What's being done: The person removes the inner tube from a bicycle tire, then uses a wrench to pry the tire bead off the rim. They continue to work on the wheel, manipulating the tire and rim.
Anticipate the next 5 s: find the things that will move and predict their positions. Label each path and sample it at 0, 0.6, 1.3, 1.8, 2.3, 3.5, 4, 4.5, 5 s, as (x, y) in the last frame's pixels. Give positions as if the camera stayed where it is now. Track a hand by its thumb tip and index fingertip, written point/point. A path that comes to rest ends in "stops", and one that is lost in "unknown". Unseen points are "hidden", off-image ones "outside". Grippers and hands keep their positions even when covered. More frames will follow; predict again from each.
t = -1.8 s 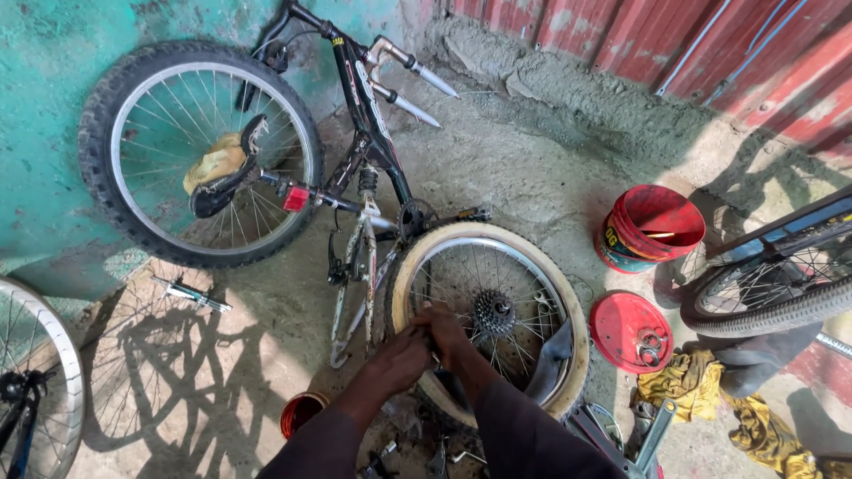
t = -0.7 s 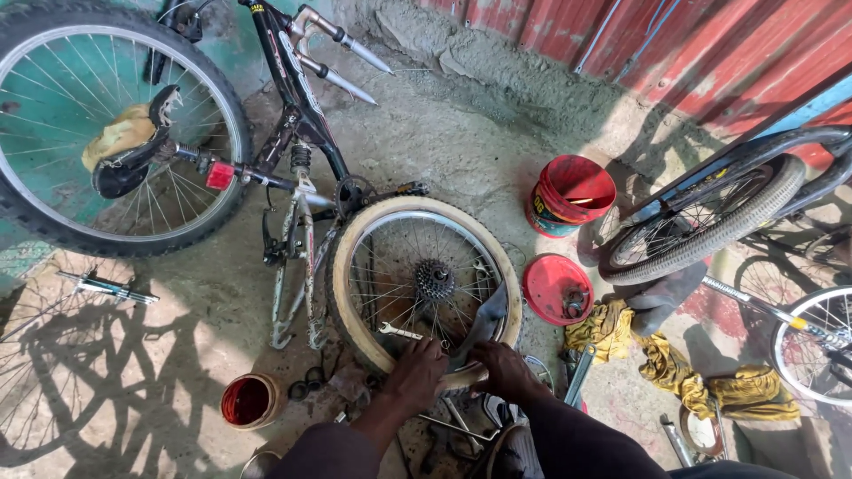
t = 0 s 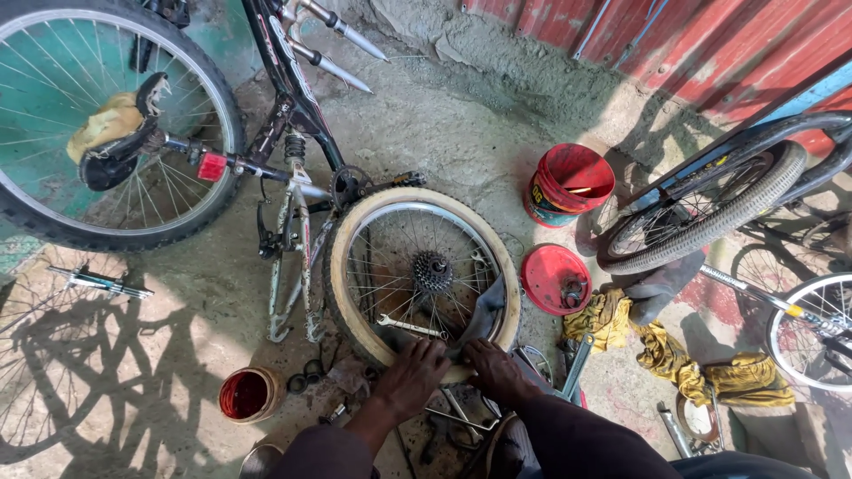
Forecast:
left hand: (435, 386)/(438, 363) (414, 387)/(405, 353) (392, 352)/(401, 345) (395, 347)/(394, 344) (377, 376)/(391, 346) (385, 366)/(387, 351) (382, 395)/(383, 369) (377, 387)/(382, 367) (328, 329)/(320, 329)
right hand: (470, 379)/(466, 359) (475, 384)/(470, 348) (410, 335)/(413, 330) (407, 347)/(394, 345) (401, 353)/(392, 346) (335, 283)/(330, 287) (336, 252)/(331, 264) (337, 291)/(327, 313) (338, 326)/(340, 330)

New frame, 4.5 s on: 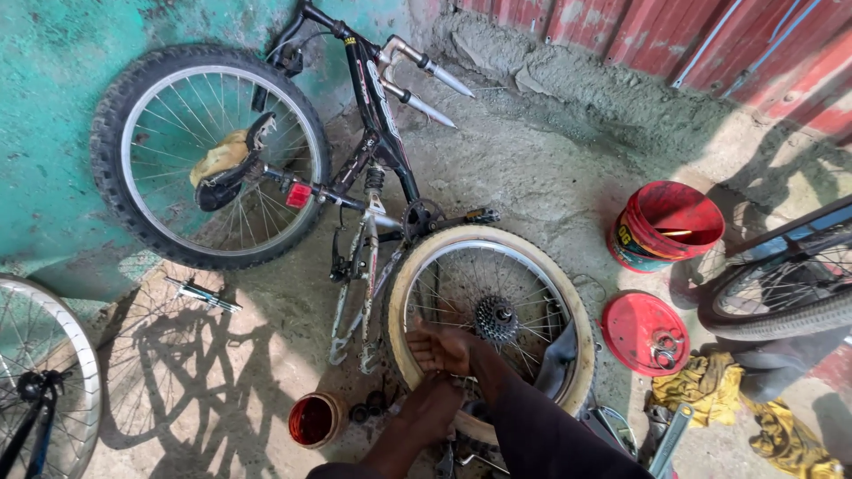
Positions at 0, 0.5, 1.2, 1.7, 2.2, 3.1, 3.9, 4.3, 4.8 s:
gray rubber inner tube: (556, 365) (556, 365) (556, 365) (556, 365) (554, 384) (516, 386) (531, 392) (542, 395) (542, 395)
left hand: (447, 425)/(453, 405) (406, 360)/(399, 359) (402, 344)/(398, 364) (411, 331)/(398, 351) (422, 332)/(407, 344) (524, 428)/(509, 415) (511, 425)/(516, 412) (516, 429)/(516, 411) (530, 445)/(514, 408)
right hand: (417, 321)/(403, 341) (413, 355)/(414, 360) (429, 390)/(438, 399) (537, 350)/(523, 366) (537, 392)/(549, 395) (538, 447)/(523, 411) (561, 442)/(536, 368) (581, 432)/(556, 365) (576, 414)/(559, 377)

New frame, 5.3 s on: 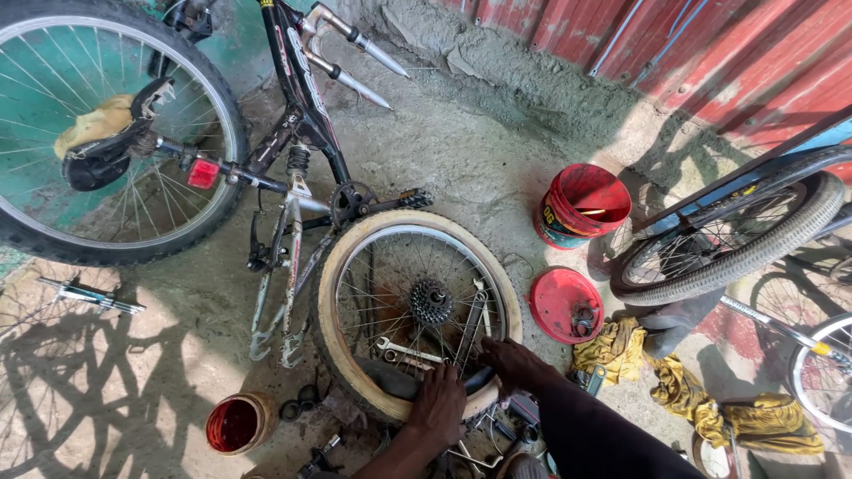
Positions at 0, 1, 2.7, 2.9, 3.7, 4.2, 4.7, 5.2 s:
gray rubber inner tube: (471, 381) (397, 389) hidden hidden hidden hidden hidden hidden
left hand: (458, 423)/(449, 393) (442, 414)/(453, 400) (414, 382)/(413, 366) (352, 412)/(392, 361) (388, 383)/(383, 389) (401, 429)/(394, 376) (453, 409)/(454, 390) (452, 408)/(457, 393)
right hand: (504, 403)/(480, 362) (493, 396)/(478, 374) (459, 421)/(452, 378) (408, 435)/(409, 380) (411, 433)/(411, 406) (418, 443)/(420, 390) (490, 416)/(470, 362) (494, 403)/(475, 375)

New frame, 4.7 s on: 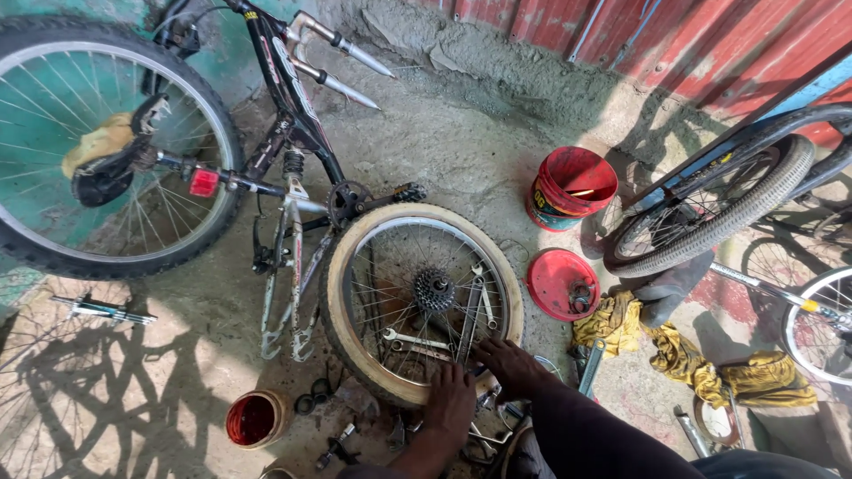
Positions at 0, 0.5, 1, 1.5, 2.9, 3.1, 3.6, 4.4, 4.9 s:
left hand: (461, 397)/(461, 380) (460, 397)/(464, 383) (452, 361)/(456, 361) (400, 337)/(381, 312) (404, 413)/(418, 373) (407, 415)/(417, 377) (417, 394)/(424, 387) (407, 412)/(403, 404) (420, 420)/(408, 402)
right hand: (497, 401)/(474, 350) (501, 389)/(480, 364) (487, 412)/(471, 362) (428, 356)/(455, 355) (453, 416)/(454, 385) (456, 419)/(453, 388) (454, 415)/(450, 400) (464, 421)/(469, 395) (462, 421)/(473, 403)

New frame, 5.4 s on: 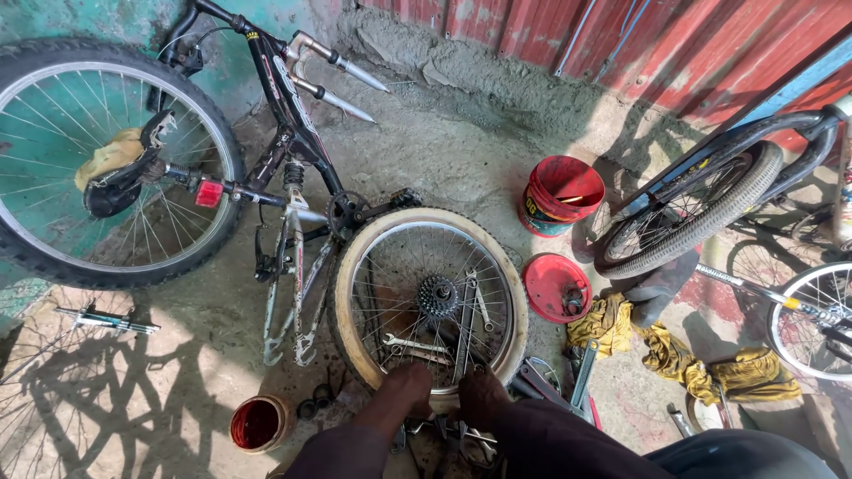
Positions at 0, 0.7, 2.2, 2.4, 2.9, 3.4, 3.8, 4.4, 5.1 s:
left hand: (421, 416)/(410, 399) (424, 422)/(408, 404) (426, 391)/(425, 369) (428, 387)/(424, 375) (416, 391)/(411, 391) (419, 392)/(410, 378) (392, 384)/(390, 420) (377, 379)/(369, 383) (380, 382)/(374, 379)
right hand: (451, 419)/(469, 391) (473, 412)/(475, 382) (370, 347)/(359, 346) (371, 342)/(362, 344) (350, 339)/(347, 348) (343, 353)/(350, 362) (355, 340)/(362, 358) (354, 345)/(361, 357) (338, 301)/(339, 319)

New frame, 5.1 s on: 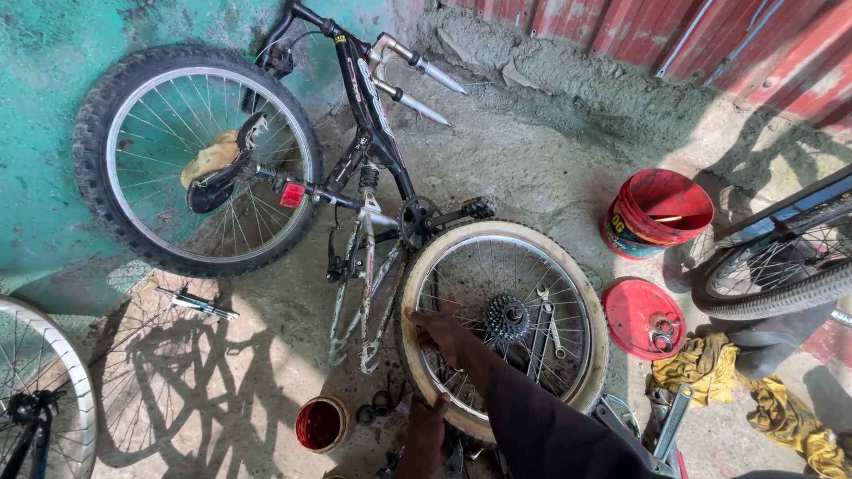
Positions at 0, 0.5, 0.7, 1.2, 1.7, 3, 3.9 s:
bicycle wheel with tan-walled tire: (503, 330) (498, 335) (506, 337) (502, 341) (541, 336) (506, 318) (505, 321)
left hand: (443, 399)/(436, 394) (435, 388)/(430, 392) (413, 353)/(416, 362) (422, 323)/(415, 343) (485, 324)/(473, 330) (454, 236)/(444, 245) (498, 238)/(462, 224)
right hand: (410, 313)/(409, 332) (413, 305)/(408, 330) (412, 325)/(420, 338) (434, 345)/(434, 353) (606, 303)/(593, 307) (476, 294)/(512, 267) (480, 270)/(501, 269)

